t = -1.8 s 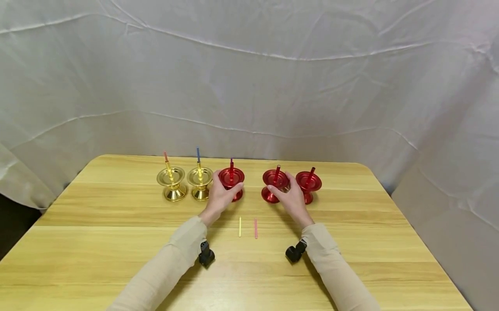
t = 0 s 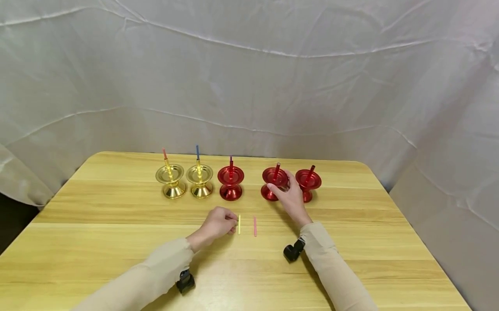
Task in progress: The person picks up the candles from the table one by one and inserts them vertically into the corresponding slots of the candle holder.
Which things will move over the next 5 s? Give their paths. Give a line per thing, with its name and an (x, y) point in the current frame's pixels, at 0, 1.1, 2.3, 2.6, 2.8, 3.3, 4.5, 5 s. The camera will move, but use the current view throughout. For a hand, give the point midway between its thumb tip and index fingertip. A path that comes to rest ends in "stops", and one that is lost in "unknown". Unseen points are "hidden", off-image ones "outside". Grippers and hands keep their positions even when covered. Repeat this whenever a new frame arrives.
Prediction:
yellow candle: (239, 225) (240, 223) (260, 176) (268, 166) (273, 164) (278, 156) stops
left hand: (239, 223) (241, 224) (262, 174) (271, 164) (275, 161) (281, 153) stops

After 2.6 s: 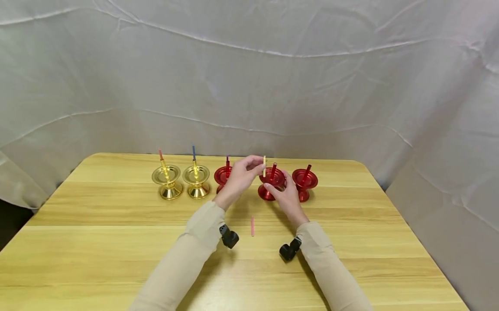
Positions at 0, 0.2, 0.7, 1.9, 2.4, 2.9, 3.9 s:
yellow candle: (264, 166) (270, 164) (275, 156) stops
left hand: (267, 163) (271, 160) (278, 153) (280, 154) (280, 155) (273, 165) (260, 195)
right hand: (275, 176) (275, 176) (275, 176) (275, 176) (276, 177) (276, 177) (302, 185)

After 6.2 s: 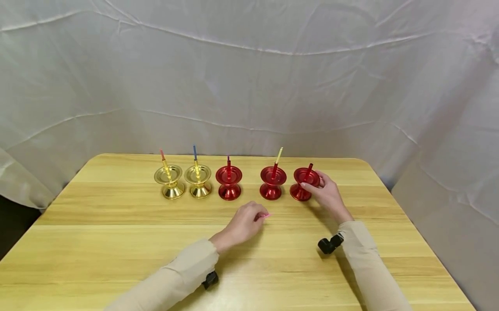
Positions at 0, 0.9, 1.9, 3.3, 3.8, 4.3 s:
pink candle: (265, 217) (285, 183) (310, 158) (314, 155) (313, 160) (312, 161)
left hand: (267, 217) (288, 185) (312, 160) (316, 156) (317, 157) (312, 160)

